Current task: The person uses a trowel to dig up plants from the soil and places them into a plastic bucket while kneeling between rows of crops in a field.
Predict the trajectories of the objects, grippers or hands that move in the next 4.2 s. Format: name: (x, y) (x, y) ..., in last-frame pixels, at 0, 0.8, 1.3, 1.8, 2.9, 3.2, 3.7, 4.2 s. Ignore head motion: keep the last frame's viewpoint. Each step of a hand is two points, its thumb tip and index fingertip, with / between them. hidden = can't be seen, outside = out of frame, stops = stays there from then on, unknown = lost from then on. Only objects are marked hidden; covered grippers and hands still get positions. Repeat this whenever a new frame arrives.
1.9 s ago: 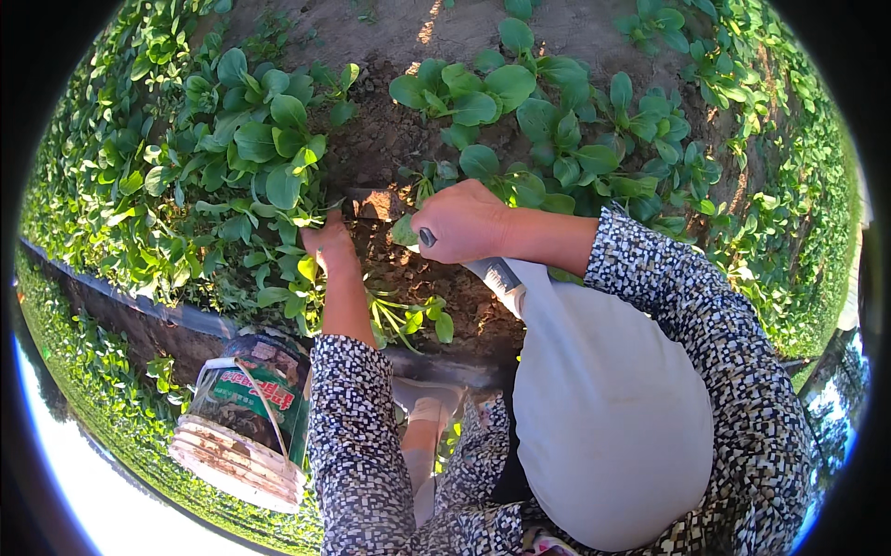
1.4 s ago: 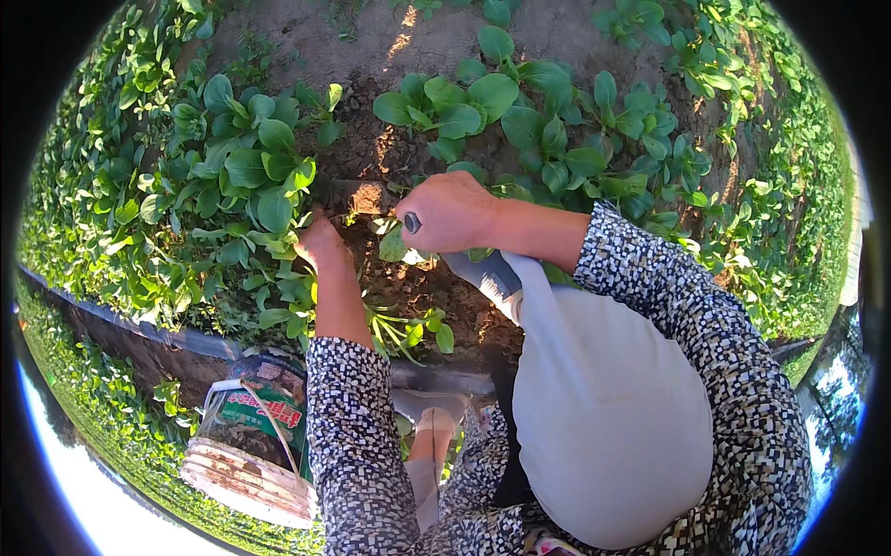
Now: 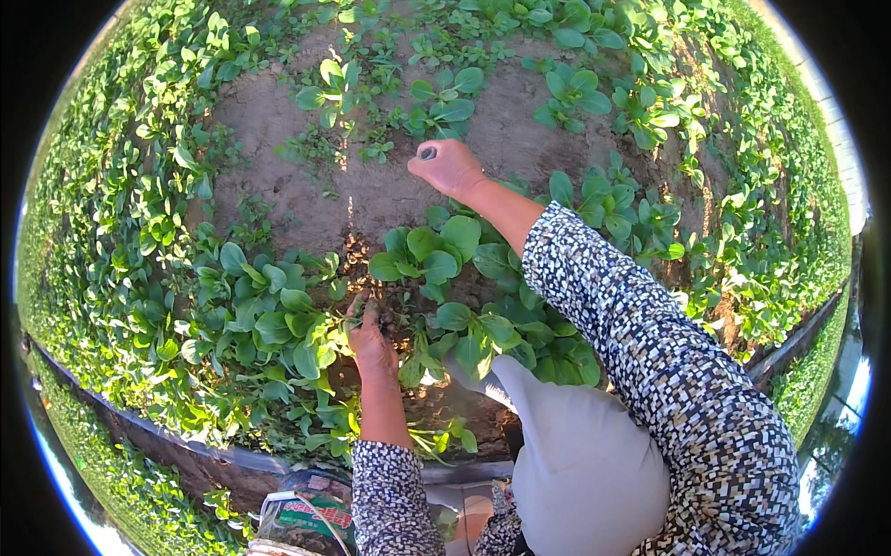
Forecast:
metal hand trowel: (422, 150) (404, 184) (361, 176) (408, 211) (456, 173) (522, 154) (508, 122) (509, 124)
bunch of leafy weeds: (334, 325) (289, 228) (285, 227) (338, 180) (356, 250) (346, 249) stops
left hand: (373, 298)/(364, 290) (328, 222)/(307, 218) (324, 224)/(301, 216) (357, 209)/(325, 183) (380, 255)/(356, 248) (370, 254)/(347, 245) (369, 261)/(347, 250) (364, 261)/(349, 250)
right hand: (412, 170)/(420, 170) (407, 203)/(420, 203) (362, 190)/(371, 187) (411, 225)/(423, 224) (485, 217)/(496, 218) (526, 186)/(533, 194) (502, 135)/(507, 142) (493, 130)/(497, 137)

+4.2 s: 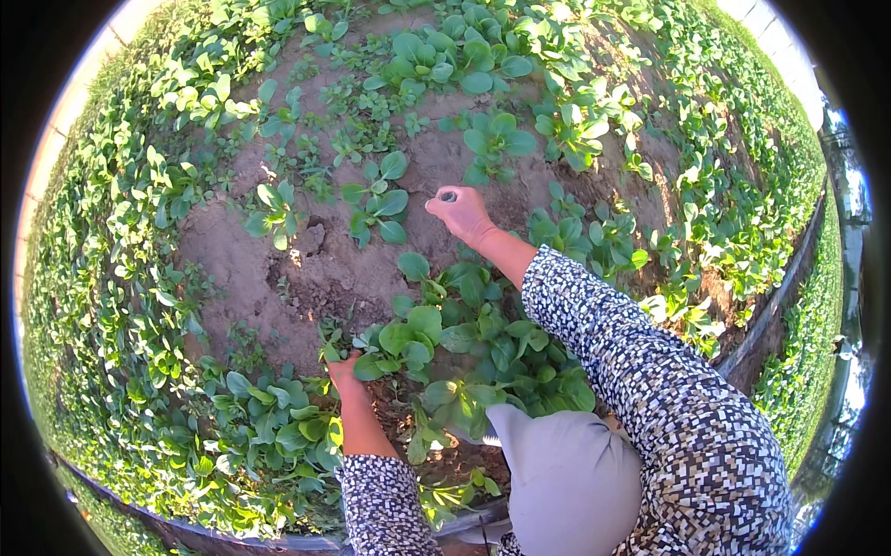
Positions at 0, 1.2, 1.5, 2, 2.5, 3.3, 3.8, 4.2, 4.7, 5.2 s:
metal hand trowel: (443, 193) (411, 170) (377, 207) (405, 317) (451, 199) (521, 151) (538, 163) (477, 206) (554, 167) (546, 161)
bunch of leafy weeds: (336, 343) (332, 348) (331, 352) (349, 297) (316, 340) (320, 339) (328, 342) (331, 340) (323, 341) (309, 344)
left hand: (353, 350)/(337, 343) (356, 351)/(340, 347) (351, 353)/(338, 353) (365, 325)/(342, 309) (328, 340)/(318, 337) (334, 341)/(316, 337) (349, 348)/(325, 342) (343, 340)/(324, 341) (330, 340)/(314, 343) (317, 349)/(305, 346)
right hand: (429, 205)/(435, 209) (403, 182)/(414, 183) (381, 230)/(395, 229) (424, 344)/(433, 341) (472, 237)/(485, 242) (511, 155)/(513, 163) (524, 164)/(530, 170) (507, 241)/(524, 243) (540, 172)/(543, 183) (531, 164)/(536, 173)

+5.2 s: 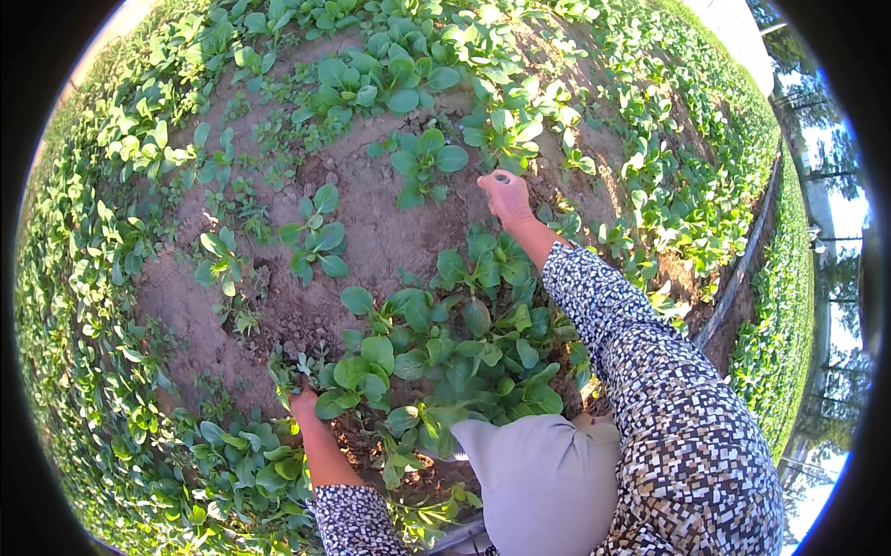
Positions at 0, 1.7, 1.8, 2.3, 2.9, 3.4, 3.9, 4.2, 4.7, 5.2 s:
metal hand trowel: (496, 174) (513, 200) (509, 198) (507, 200) (520, 217) (459, 277) (448, 281) (496, 248) (474, 277) (485, 268)
bunch of leafy weeds: (292, 375) (301, 367) (300, 367) (297, 369) (306, 365) (317, 361) (314, 360) (313, 361) (307, 367) (304, 370)
left hand: (300, 379)/(289, 378) (310, 365)/(296, 371) (310, 365)/(297, 372) (300, 365)/(292, 370) (316, 364)/(298, 366) (324, 357)/(313, 362) (322, 359)/(307, 364) (324, 360)/(308, 366) (315, 366)/(304, 372) (311, 368)/(304, 374)
right hand: (481, 178)/(487, 187) (511, 211)/(517, 215) (504, 211)/(511, 216) (525, 237)/(534, 238) (534, 255)/(546, 257) (504, 309)/(515, 304) (492, 308)/(504, 304) (527, 276)/(540, 273) (508, 287)/(522, 285) (513, 287)/(527, 283)

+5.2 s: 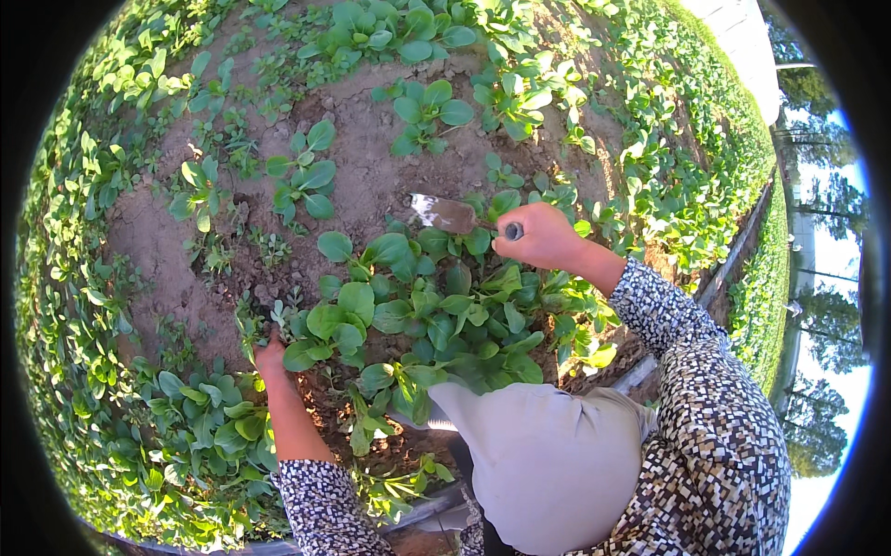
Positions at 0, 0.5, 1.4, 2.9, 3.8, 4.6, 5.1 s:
metal hand trowel: (472, 220) (474, 203) (424, 155) hidden (283, 282) (289, 314) (302, 327)
bunch of leafy weeds: (260, 325) (280, 312) (234, 256) outside hidden hidden hidden
left hand: (268, 323)/(260, 330) (291, 311)/(278, 317) (265, 260)/(240, 257) outside (259, 388)/(245, 378) (244, 260)/(235, 254) (277, 273)/(273, 257)
right hand: (500, 243)/(515, 241) (496, 234)/(509, 233) (446, 185)/(453, 181) (429, 187)/(435, 176) (303, 300)/(313, 291) (317, 341)/(330, 338) (318, 342)/(331, 339)

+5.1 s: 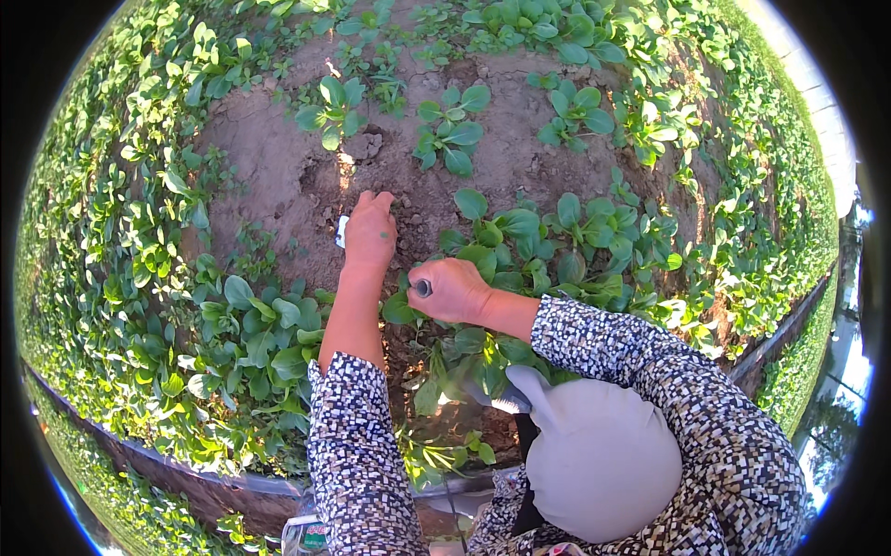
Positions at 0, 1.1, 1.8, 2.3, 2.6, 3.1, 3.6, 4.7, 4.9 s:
metal hand trowel: (402, 274) (326, 284) (336, 278) (357, 280) (396, 347) (391, 384) (361, 348) (401, 344) (406, 339)
clump of small weeds with soil: (252, 250) (259, 243) (215, 280) (255, 450) outside hidden hidden hidden hidden
left hand: (385, 214)/(386, 198) (279, 258)/(256, 256) (222, 286)/(218, 279) (255, 455)/(244, 432) outside outside (334, 394)/(325, 382) (335, 347)/(334, 347) (356, 334)/(328, 339)
right hand: (415, 293)/(428, 294) (342, 302)/(351, 296) (359, 297)/(367, 291) (395, 276)/(418, 281) (443, 349)/(468, 343) (418, 393)/(428, 384) (390, 364)/(406, 355) (446, 366)/(459, 359) (450, 365)/(466, 359)

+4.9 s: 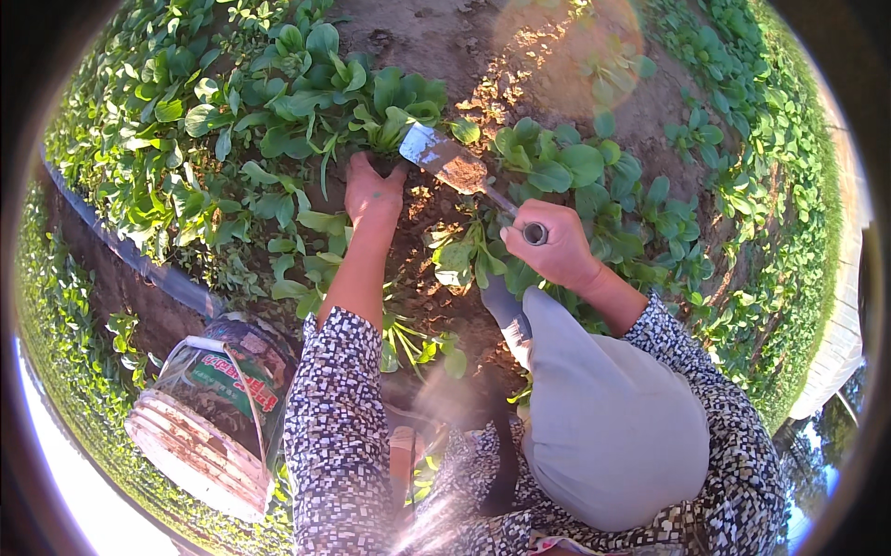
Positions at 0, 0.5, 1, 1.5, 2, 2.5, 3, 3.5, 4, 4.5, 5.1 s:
metal hand trowel: (482, 182) (477, 223) (442, 198) (448, 215) (420, 205) (404, 204) (422, 194) (390, 181) (403, 161) (386, 156) (442, 208)
long-stemmed green plant: hidden hidden hidden hidden hidden hidden hidden hidden (333, 128) (330, 118) (335, 218)
left hand: (404, 165)/(368, 155) (381, 157)/(373, 158) (386, 166)/(372, 168) (320, 203)/(326, 193) (355, 183)/(338, 180) (323, 159)/(304, 153) (317, 172)/(310, 161) (349, 140)/(331, 125) (346, 134)/(333, 124) (336, 128)/(320, 116) (384, 206)/(378, 199)
right hand: (509, 234)/(526, 239) (506, 261)/(523, 260) (465, 231)/(475, 232) (475, 249)/(490, 248) (446, 237)/(458, 232) (418, 218)/(427, 218) (439, 222)/(450, 216) (396, 203)/(414, 207) (412, 189)/(444, 194) (399, 192)/(409, 192) (461, 239)/(475, 237)

